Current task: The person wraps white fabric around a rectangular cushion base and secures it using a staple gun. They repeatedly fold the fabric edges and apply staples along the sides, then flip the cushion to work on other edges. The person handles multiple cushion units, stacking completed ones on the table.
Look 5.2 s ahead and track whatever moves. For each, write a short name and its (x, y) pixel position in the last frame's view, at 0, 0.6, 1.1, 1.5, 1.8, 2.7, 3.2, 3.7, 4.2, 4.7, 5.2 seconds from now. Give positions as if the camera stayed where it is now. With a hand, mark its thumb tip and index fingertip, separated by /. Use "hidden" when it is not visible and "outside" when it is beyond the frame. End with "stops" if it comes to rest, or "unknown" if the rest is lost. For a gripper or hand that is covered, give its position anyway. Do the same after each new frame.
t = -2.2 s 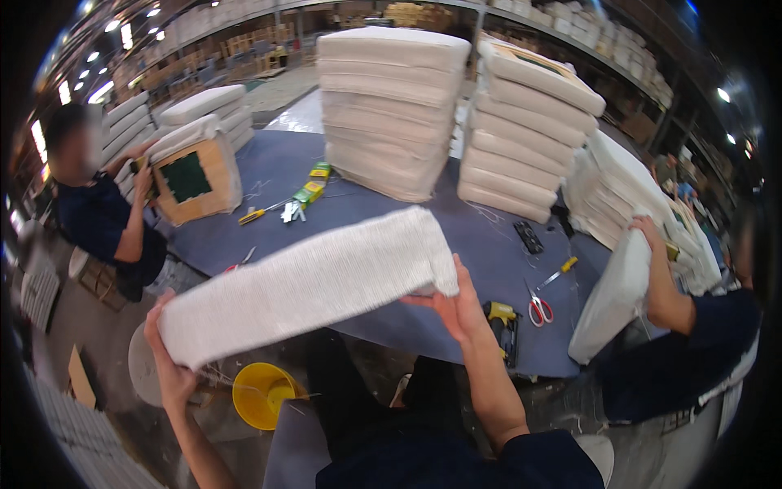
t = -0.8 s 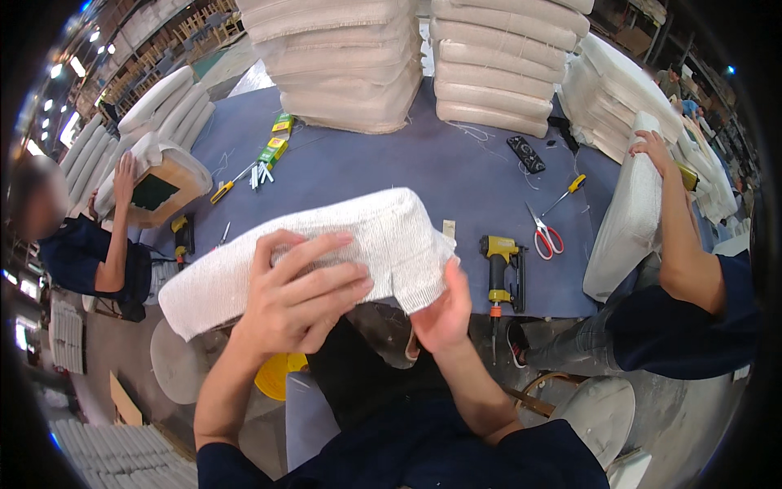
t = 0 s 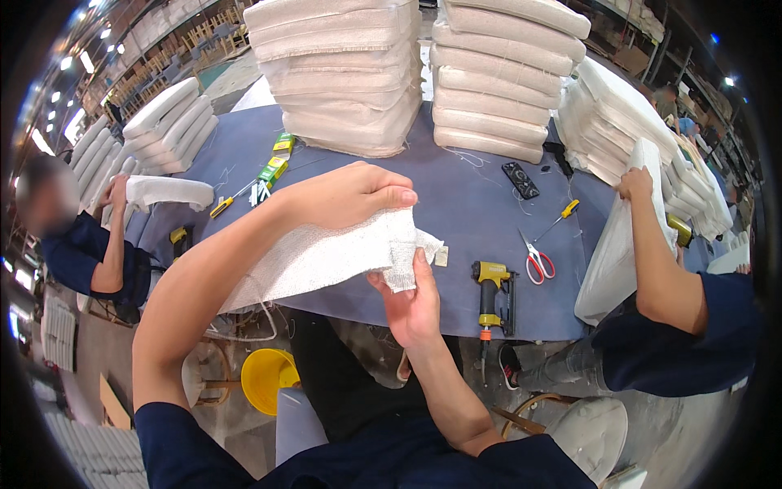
white fabric-covered seat cushion: (320, 251) (294, 240) (301, 235) (296, 219) (288, 225) (287, 219) (272, 220) (261, 246) (249, 307) (247, 266) (275, 301)
yellow and black staple gun: (495, 293) (495, 293) (495, 293) (491, 289) (494, 288) (408, 249) (435, 260) (461, 302) (466, 298) stops
left hand: (412, 197)/(397, 215) (361, 255)/(384, 182) (393, 227)/(398, 189) (382, 197)/(394, 176) (384, 196)/(397, 173) (368, 187)/(392, 169) (370, 193)/(400, 152) (327, 225)/(316, 149) (185, 352)/(142, 292) (212, 363)/(163, 324) (275, 370)/(232, 288)
right hand: (423, 250)/(394, 234) (410, 232)/(387, 214) (398, 243)/(374, 232) (472, 288)/(493, 268) (484, 293)/(503, 266) (389, 258)/(398, 225) (413, 259)/(420, 242) (427, 293)/(442, 285) (394, 288)/(373, 282) (411, 170)/(394, 120) (324, 328)/(367, 268)

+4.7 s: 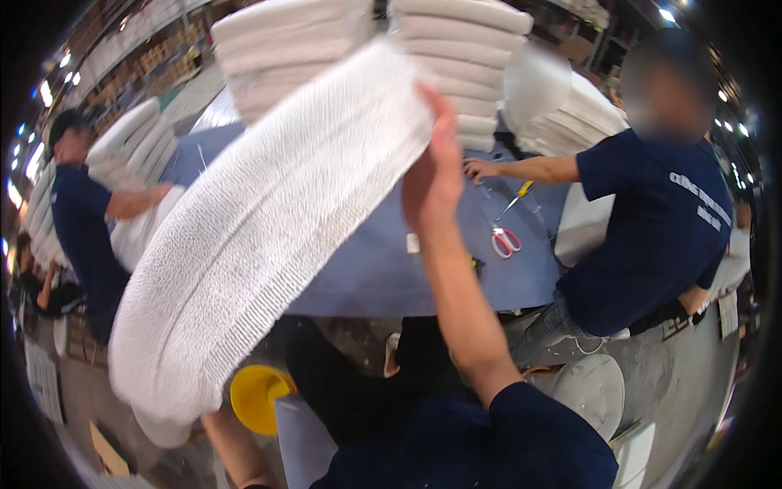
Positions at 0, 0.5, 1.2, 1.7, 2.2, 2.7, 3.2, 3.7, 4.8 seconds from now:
white fabric-covered seat cushion: (269, 232) (318, 255) (321, 249) (291, 260) (297, 257) (280, 253) (228, 269) (196, 258) (227, 235)
yellow and black staple gun: (477, 265) (477, 265) (477, 265) (477, 265) (477, 265) (477, 265) (477, 265) (458, 276) (187, 349)
left hand: (219, 357)/(161, 320) (302, 341)/(249, 260) (315, 317)/(306, 262) (286, 347)/(273, 292) (277, 331)/(287, 294) (253, 313)/(227, 266) (224, 333)/(192, 301) (194, 295)/(156, 269) (227, 313)/(183, 272)
right hand: (432, 129)/(407, 95) (352, 287)/(398, 215) (391, 256)/(345, 233) (336, 251)/(301, 248) (312, 319)/(300, 299) (306, 302)/(291, 299) (263, 319)/(250, 329) (458, 271)/(473, 242) (311, 344)/(275, 325)

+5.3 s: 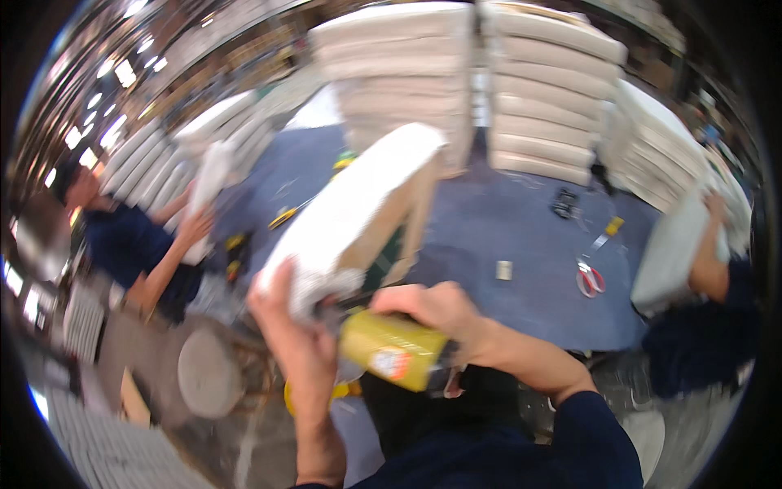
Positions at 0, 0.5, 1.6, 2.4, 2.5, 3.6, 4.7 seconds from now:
white fabric-covered seat cushion: (360, 220) (343, 253) (423, 260) stops
yellow and black staple gun: (393, 345) (539, 299) (559, 280) stops
left hand: (319, 317)/(289, 261) (279, 345)/(229, 306) (487, 446)/(520, 403) outside outside outside outside
right hand: (392, 357)/(373, 299) (520, 305)/(537, 276) (457, 280)/(464, 260) (463, 285)/(469, 266) (470, 286)/(477, 268) (476, 280)/(477, 263) (467, 285)/(470, 269)

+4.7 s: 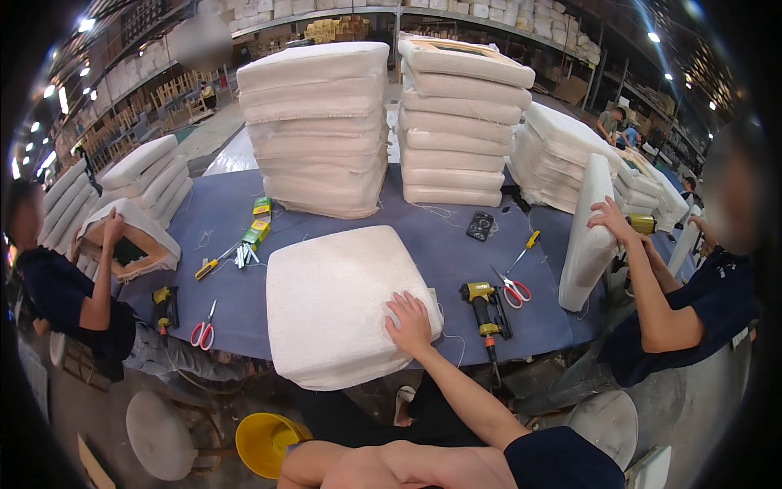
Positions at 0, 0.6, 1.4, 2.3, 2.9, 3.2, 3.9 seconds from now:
right hand: (387, 318)/(388, 303) (387, 318)/(387, 304) (388, 330)/(381, 315) (407, 308)/(396, 306) (408, 305)/(399, 305) (408, 301)/(401, 301) outside

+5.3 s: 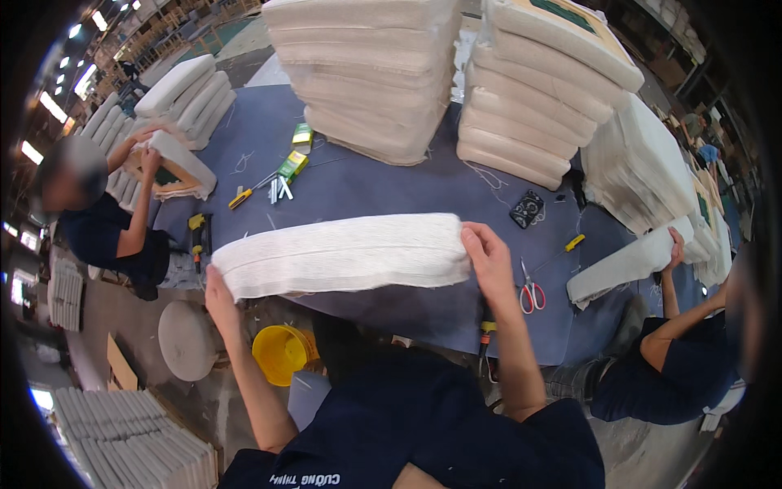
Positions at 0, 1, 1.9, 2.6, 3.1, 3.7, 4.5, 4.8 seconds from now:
white fabric-covered seat cushion: (342, 257) (366, 247) (363, 228) (363, 235) (364, 235) (355, 228) stops
yellow and black staple gun: (487, 328) (487, 328) (495, 302) (462, 236) (451, 249) (430, 248) (426, 245) (405, 247)
left hand: (209, 270)/(219, 267) (401, 256)/(434, 217) (438, 198)/(447, 157) (429, 206)/(447, 163) (427, 169)/(439, 152) (409, 201)/(428, 161) (397, 206)/(410, 151) (382, 169)/(388, 148)
right hand: (467, 237)/(458, 238) (450, 258)/(434, 256) (482, 307)/(509, 292) (444, 246)/(451, 232) (432, 250)/(437, 246) (419, 256)/(422, 253) (403, 261)/(413, 242) (387, 263)/(400, 245)

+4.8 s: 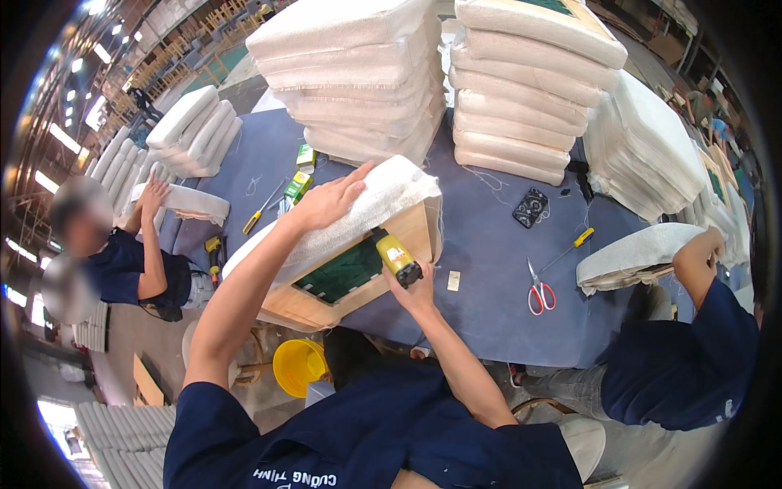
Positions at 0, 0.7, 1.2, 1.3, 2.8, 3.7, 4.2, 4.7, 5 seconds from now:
white fabric-covered seat cushion: (336, 244) (333, 245) (338, 248) (329, 249) (324, 245) (327, 256) stops
yellow and black staple gun: (397, 258) (404, 240) (396, 261) (385, 258) (373, 249) (362, 277) (354, 279) (357, 259) (349, 267)
left hand: (362, 185)/(369, 164) (365, 218)/(380, 173) (354, 209)/(365, 170) (335, 204)/(342, 171) (325, 230)/(331, 190) (317, 208)/(317, 177) (315, 243)/(312, 207) (312, 250)/(314, 208) (309, 254)/(310, 207)
right hand: (382, 274)/(395, 256) (386, 253)/(394, 236) (379, 272)/(387, 254) (370, 269)/(378, 254) (356, 263)/(368, 247) (353, 293)/(360, 272) (346, 297)/(351, 275) (348, 272)/(355, 256) (339, 280)/(349, 267)

